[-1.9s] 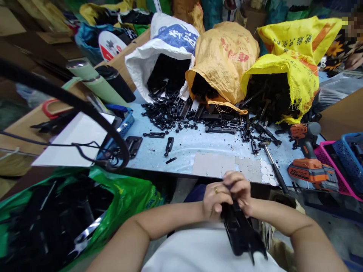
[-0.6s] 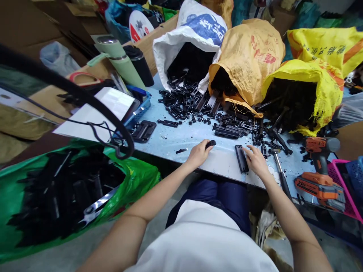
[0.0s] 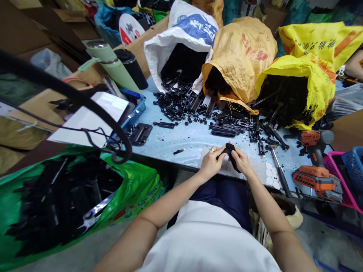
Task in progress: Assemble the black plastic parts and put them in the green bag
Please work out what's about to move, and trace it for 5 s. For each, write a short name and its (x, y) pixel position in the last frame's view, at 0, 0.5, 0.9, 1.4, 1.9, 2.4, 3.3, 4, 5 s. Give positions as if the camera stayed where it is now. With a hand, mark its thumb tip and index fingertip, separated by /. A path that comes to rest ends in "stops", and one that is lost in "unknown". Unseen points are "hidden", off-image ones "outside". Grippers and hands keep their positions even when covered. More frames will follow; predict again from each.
black plastic channel housing: (234, 158) (230, 152) (230, 158) (228, 164) (218, 162) (215, 163) (224, 160) stops
short black plastic link: (226, 149) (227, 147) hidden hidden hidden hidden (214, 166) stops
long black forked plastic arm: hidden hidden hidden (256, 124) (244, 170) (244, 169) (246, 166) stops
left hand: (224, 153)/(226, 146) (223, 150)/(227, 142) (221, 160)/(230, 152) (226, 162)/(229, 162) (227, 168)/(231, 162) (230, 175)/(227, 164) (210, 144)/(209, 147) (213, 151)/(209, 155) (214, 156)/(212, 152)
right hand: (232, 151)/(226, 143) (227, 156)/(225, 141) (250, 126)/(249, 124) (255, 134)/(255, 129) (237, 176)/(240, 173) (237, 171)/(239, 169) (249, 128)/(247, 125) (252, 128)/(251, 125) (239, 159)/(238, 163)

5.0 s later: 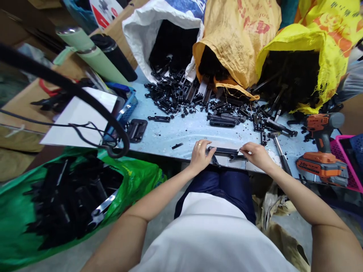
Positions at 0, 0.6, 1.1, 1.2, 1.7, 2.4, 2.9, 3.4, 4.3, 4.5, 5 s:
black plastic channel housing: (225, 152) (227, 152) (225, 156) (231, 182) (231, 146) (221, 127) stops
long black forked plastic arm: (239, 158) (238, 156) (243, 161) (253, 184) (243, 148) hidden hidden hidden hidden hidden hidden
black plastic channel housing: hidden hidden hidden hidden hidden (232, 120) (242, 153) (233, 148) (239, 148) (240, 149) (244, 146)
short black plastic link: (159, 119) (159, 119) (159, 119) (159, 119) (159, 119) (158, 117) (206, 128) (224, 140) (230, 140) (231, 140) (235, 140)
left hand: (214, 148)/(212, 144) (223, 161)/(228, 155) (234, 154)/(225, 157) (233, 166)/(228, 171) (241, 161)/(239, 141) (161, 120)/(167, 116) (206, 130)/(210, 126) (223, 145)/(225, 137) (229, 145)/(232, 139) (230, 145)/(234, 139) (233, 145)/(236, 138)
right hand: (241, 150)/(240, 154) (238, 156)/(233, 153) (244, 167)/(251, 163) (255, 186)/(252, 178) (232, 126)/(229, 123) (227, 127)/(231, 111) (244, 159)/(243, 145) (232, 140)/(226, 130) (232, 147)/(229, 134) (235, 145)/(231, 132) (238, 145)/(234, 132)

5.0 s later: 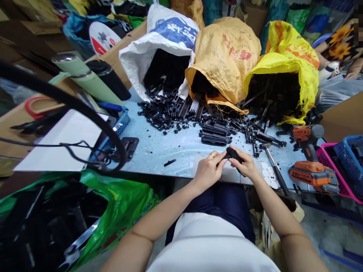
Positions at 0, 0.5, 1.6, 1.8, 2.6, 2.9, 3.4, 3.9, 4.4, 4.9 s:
black plastic channel housing: (236, 159) (236, 159) (229, 156) (223, 155) (211, 164) (210, 166) (213, 163) (218, 164) stops
short black plastic link: (226, 154) (226, 158) (225, 152) (217, 155) hidden hidden hidden (209, 172) stops
left hand: (224, 159)/(227, 152) (225, 161)/(228, 156) (222, 156)/(227, 147) (216, 157)/(219, 149) (224, 170)/(225, 161) (228, 182)/(224, 165) (229, 172)/(226, 160) (191, 128)/(194, 125) (201, 160)/(204, 161) (199, 159)/(202, 163)
right hand: (229, 160)/(225, 146) (232, 164)/(226, 149) (226, 162)/(227, 144) (221, 161)/(218, 147) (235, 178)/(238, 175) (231, 177)/(235, 173) (232, 171)/(237, 168) (241, 143)/(240, 142) (250, 125)/(253, 119) (242, 139)/(239, 137)

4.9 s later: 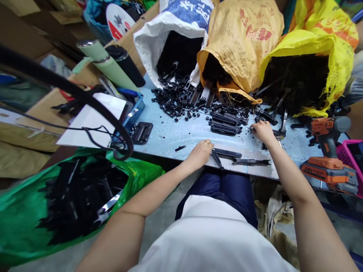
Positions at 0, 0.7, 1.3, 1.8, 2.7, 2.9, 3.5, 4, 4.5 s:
black plastic channel housing: (227, 153) (228, 154) (228, 153) (233, 153) (226, 147) (228, 135) (224, 138) stops
black plastic channel housing: hidden hidden hidden hidden hidden (248, 99) (233, 158) (243, 155) (241, 152)
short black plastic link: hidden hidden hidden hidden hidden hidden hidden (203, 114) (234, 143)
left hand: (209, 147)/(212, 151) (215, 151)/(218, 149) (214, 152)/(218, 148) (235, 158)/(229, 150) (230, 156)/(232, 145) (232, 143)/(233, 133) (186, 103)/(180, 100) (208, 114)/(206, 110) (231, 148)/(234, 140)
right hand: (254, 130)/(251, 129) (241, 153)/(244, 155) (239, 154)/(239, 155) (245, 162)/(254, 161) (249, 110)/(250, 111) (246, 98)/(250, 100) (230, 159)/(230, 155) (242, 148)/(239, 142) (240, 146)/(235, 136)

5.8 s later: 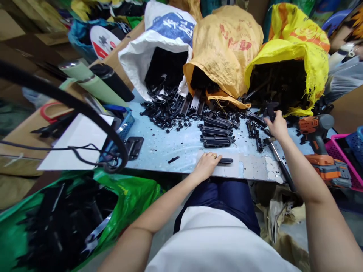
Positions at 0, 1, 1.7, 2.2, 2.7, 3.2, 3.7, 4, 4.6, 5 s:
black plastic channel housing: (221, 161) (215, 160) (220, 159) (221, 160) (220, 159) (225, 159) (229, 208) (239, 209) (221, 149) (216, 149)
long black forked plastic arm: hidden (236, 166) (236, 172) (236, 172) (236, 172) (230, 169) (242, 218) (240, 219) hidden hidden
black plastic channel housing: hidden hidden hidden hidden hidden hidden hidden hidden (231, 104) (249, 147)
left hand: (216, 161)/(223, 157) (232, 167)/(229, 156) (198, 137)/(198, 134) (207, 157)/(209, 155) (206, 161)/(210, 158) (221, 169)/(223, 160) (221, 197)/(224, 196) (224, 215)/(238, 187) (213, 143)/(209, 133) (169, 116)/(165, 115)

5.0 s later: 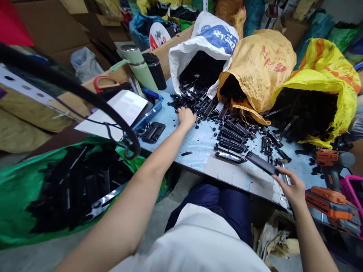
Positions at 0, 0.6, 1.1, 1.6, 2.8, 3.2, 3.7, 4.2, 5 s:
black plastic channel housing: (261, 163) (253, 174) (249, 177) (255, 178) (243, 171) (242, 184) (234, 169) (226, 170) (225, 170)
short black plastic link: hidden hidden (243, 168) (225, 163) (239, 167) hidden hidden hidden hidden
long black forked plastic arm: hidden hidden hidden hidden hidden (289, 127) (280, 137) (244, 184) (245, 182)
left hand: (193, 114)/(189, 112) (220, 163)/(226, 163) (242, 173)/(246, 165) (224, 165)/(227, 160) (236, 171)/(241, 164) (231, 178)/(240, 177) (226, 167)/(231, 165) (241, 188)/(238, 172) (240, 189)/(237, 175)
right hand: (274, 177)/(277, 171) (249, 176)/(250, 167) (250, 172)/(244, 160) (254, 188)/(244, 185) (241, 174)/(237, 160) (282, 132)/(287, 130) (277, 146)/(278, 141) (245, 189)/(248, 186) (249, 187)/(252, 184)

